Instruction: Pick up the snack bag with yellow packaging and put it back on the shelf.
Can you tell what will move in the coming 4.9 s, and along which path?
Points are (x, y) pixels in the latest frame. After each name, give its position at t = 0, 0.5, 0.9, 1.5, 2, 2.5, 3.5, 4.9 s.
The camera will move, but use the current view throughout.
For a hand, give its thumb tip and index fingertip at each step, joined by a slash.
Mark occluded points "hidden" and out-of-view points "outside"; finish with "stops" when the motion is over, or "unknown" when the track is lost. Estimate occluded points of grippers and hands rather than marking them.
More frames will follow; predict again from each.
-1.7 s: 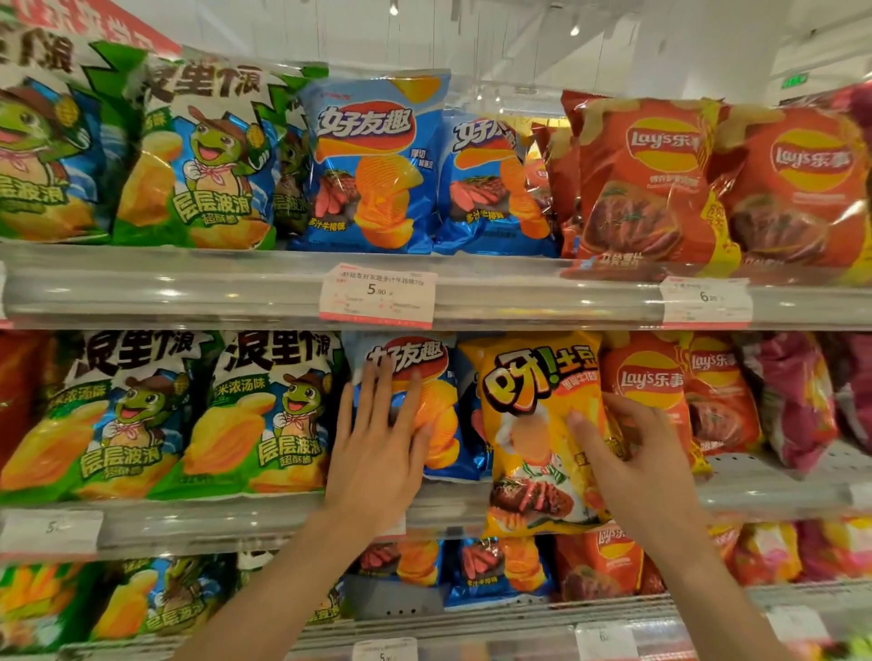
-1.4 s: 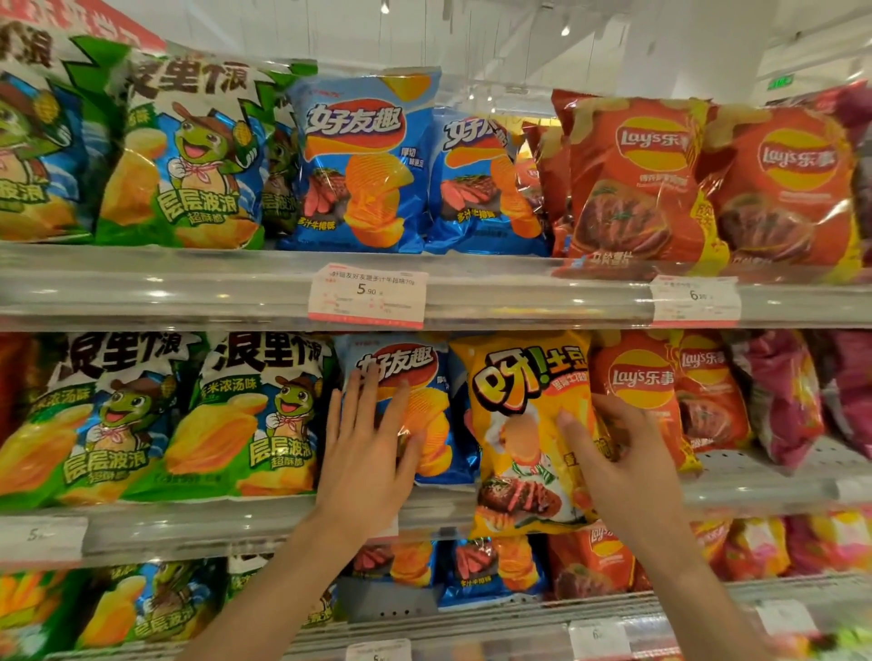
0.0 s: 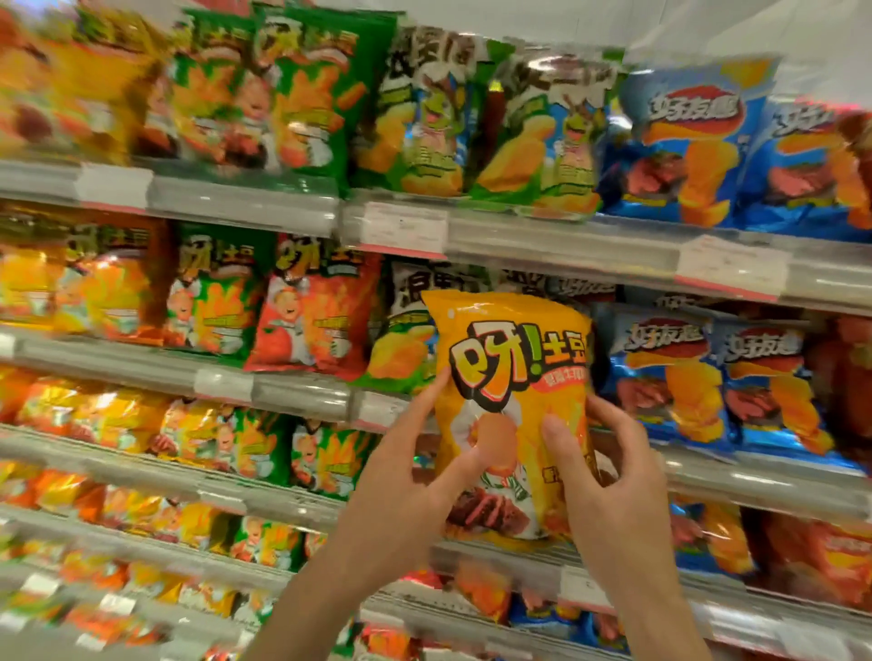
yellow potato-stick snack bag: (514, 413) (92, 367) outside outside outside outside outside outside
left hand: (495, 447)/(459, 359) (22, 389)/(13, 325) outside outside outside outside outside outside
right hand: (555, 416)/(580, 390) (140, 365)/(201, 336) outside/(37, 285) outside outside outside outside outside

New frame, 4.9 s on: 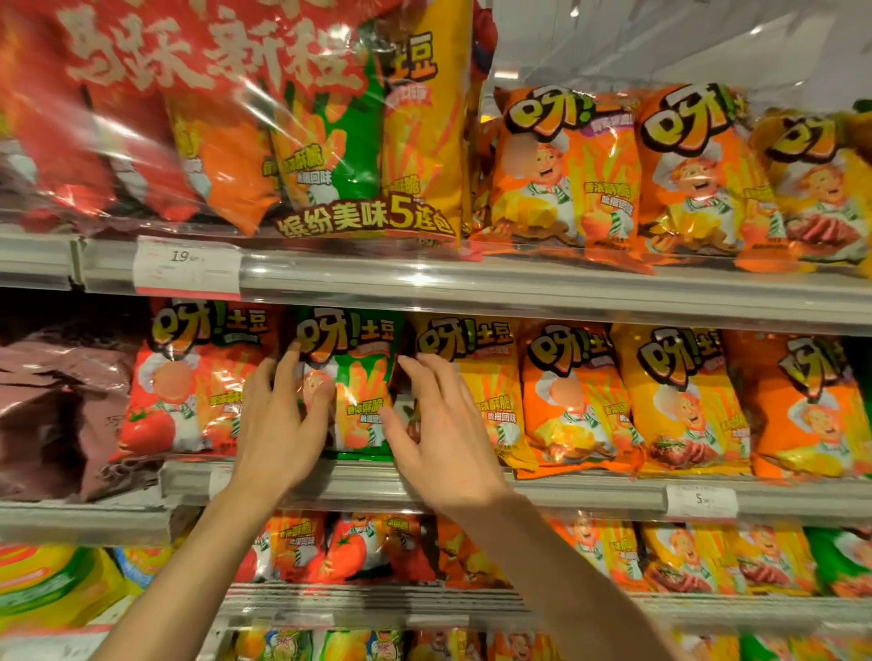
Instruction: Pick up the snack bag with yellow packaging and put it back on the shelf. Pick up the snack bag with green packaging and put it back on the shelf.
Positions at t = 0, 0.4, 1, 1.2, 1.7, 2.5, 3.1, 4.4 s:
green potato-stick snack bag: (347, 382) (352, 380) (352, 379) (344, 380) (334, 392) (673, 447) outside outside
left hand: (324, 381)/(291, 344) (314, 381)/(302, 345) (327, 358)/(290, 322) (318, 355)/(282, 320) (305, 387)/(277, 354) (729, 474)/(660, 425) outside outside
right hand: (387, 404)/(403, 353) (348, 382)/(393, 348) (359, 365)/(393, 343) (350, 363)/(382, 340) (345, 378)/(396, 335) (763, 470)/(782, 411) outside outside

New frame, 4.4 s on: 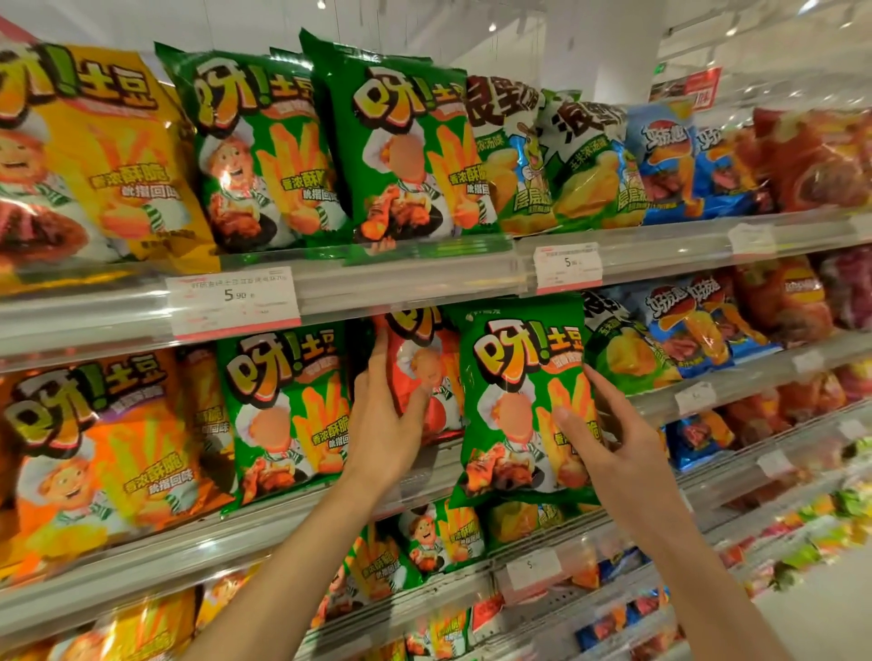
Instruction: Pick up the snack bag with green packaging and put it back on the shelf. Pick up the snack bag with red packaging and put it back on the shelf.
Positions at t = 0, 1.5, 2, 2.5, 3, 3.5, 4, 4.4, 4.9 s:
green potato-stick snack bag: (525, 402) (431, 377) (429, 379) (442, 376) stops
red tomato-flavor snack bag: (425, 375) (283, 435) (289, 437) (292, 449) (46, 529) outside outside outside outside
left hand: (430, 378)/(383, 325) (230, 464)/(181, 394) (238, 465)/(193, 397) (224, 488)/(182, 417) outside outside unknown
right hand: (563, 413)/(580, 363) (456, 378)/(470, 342) (457, 376)/(495, 331) (301, 477)/(341, 411) (42, 562)/(87, 493) outside outside outside outside

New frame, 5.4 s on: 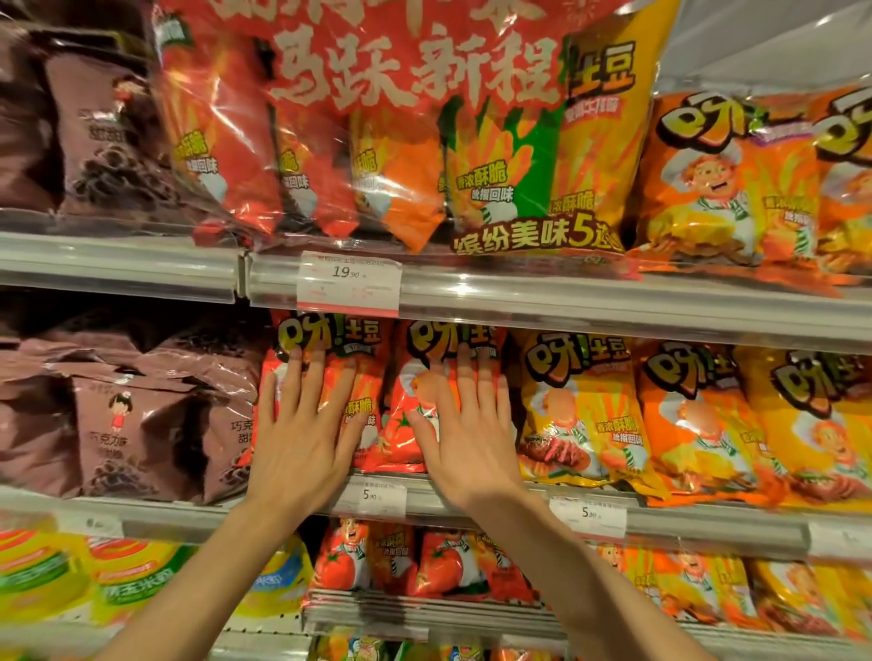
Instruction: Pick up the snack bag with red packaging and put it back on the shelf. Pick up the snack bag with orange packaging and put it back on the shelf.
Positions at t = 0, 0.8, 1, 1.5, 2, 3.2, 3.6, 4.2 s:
yellow potato-stick snack bag: (582, 410) (582, 410) (582, 410) (573, 407) (580, 406) (785, 449) outside outside
left hand: (359, 415)/(344, 371) (355, 411)/(343, 360) (412, 406)/(400, 351) (580, 397)/(546, 355) (581, 398)/(539, 358) (819, 483)/(761, 406) outside outside
right hand: (413, 406)/(436, 363) (419, 399)/(441, 355) (494, 389)/(521, 347) (605, 403)/(643, 384) (607, 403)/(631, 380) (841, 476)/(840, 434) outside outside

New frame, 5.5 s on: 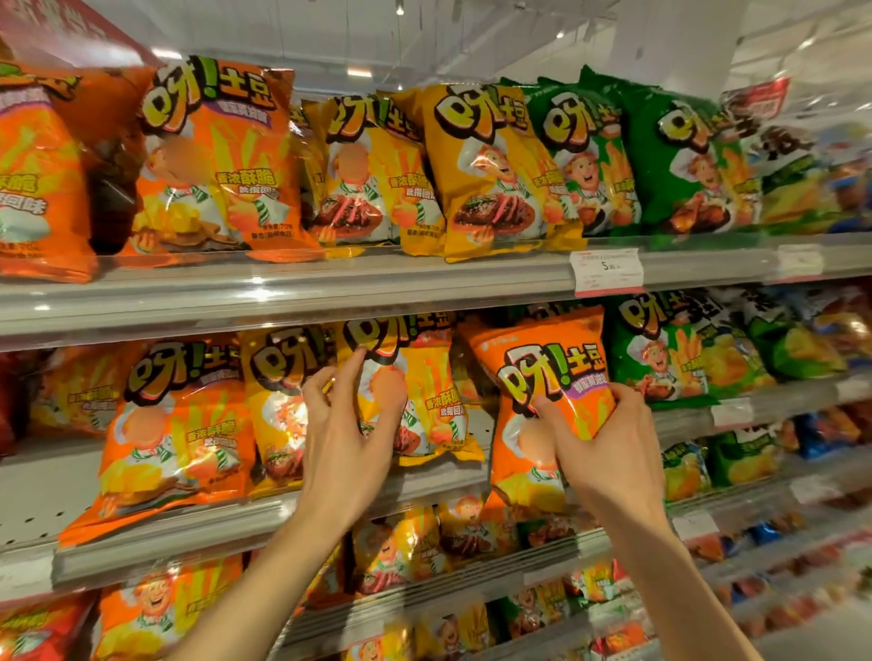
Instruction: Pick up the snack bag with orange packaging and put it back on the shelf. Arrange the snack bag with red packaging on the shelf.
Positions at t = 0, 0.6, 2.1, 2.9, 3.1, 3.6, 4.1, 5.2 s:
yellow potato-stick snack bag: (409, 390) (449, 382) (453, 384) (453, 384) (453, 384) (453, 384) (453, 384) hidden
orange potato-stick snack bag: (548, 412) (583, 423) (144, 471) outside outside outside (1, 448) (1, 448)
left hand: (398, 392)/(363, 346) (450, 391)/(419, 357) (45, 521)/(45, 434) outside outside outside outside outside
right hand: (540, 397)/(610, 380) (577, 408)/(650, 390) (119, 454)/(191, 435) outside/(97, 387) outside/(84, 401) outside/(58, 395) outside/(68, 402) outside

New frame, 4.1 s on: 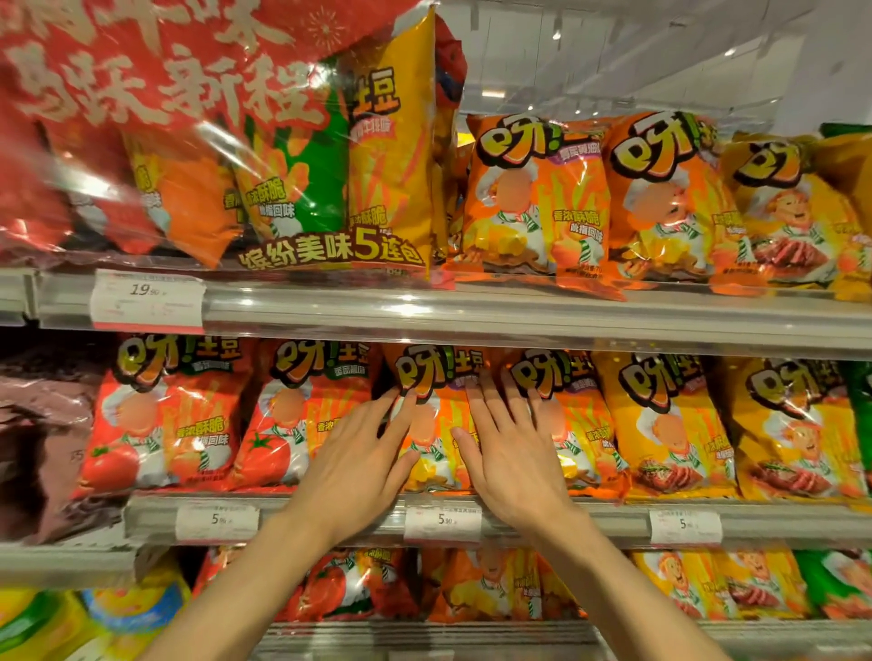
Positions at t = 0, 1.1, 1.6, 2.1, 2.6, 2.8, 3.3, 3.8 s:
red tomato-flavor snack bag: (302, 414) (302, 414) (302, 414) (302, 414) (302, 414) (302, 414) (295, 415) (322, 416)
left hand: (417, 450)/(410, 395) (85, 461)/(94, 404) (107, 470)/(110, 403) (109, 448)/(108, 373) (135, 478)/(165, 347) (135, 475)/(154, 346) (216, 428)/(241, 377) (296, 392)/(303, 358)
right hand: (460, 423)/(474, 387) (129, 427)/(192, 376) (138, 454)/(199, 362) (157, 461)/(225, 362) (173, 485)/(204, 358) (171, 479)/(200, 357) (280, 424)/(315, 375) (300, 429)/(360, 360)

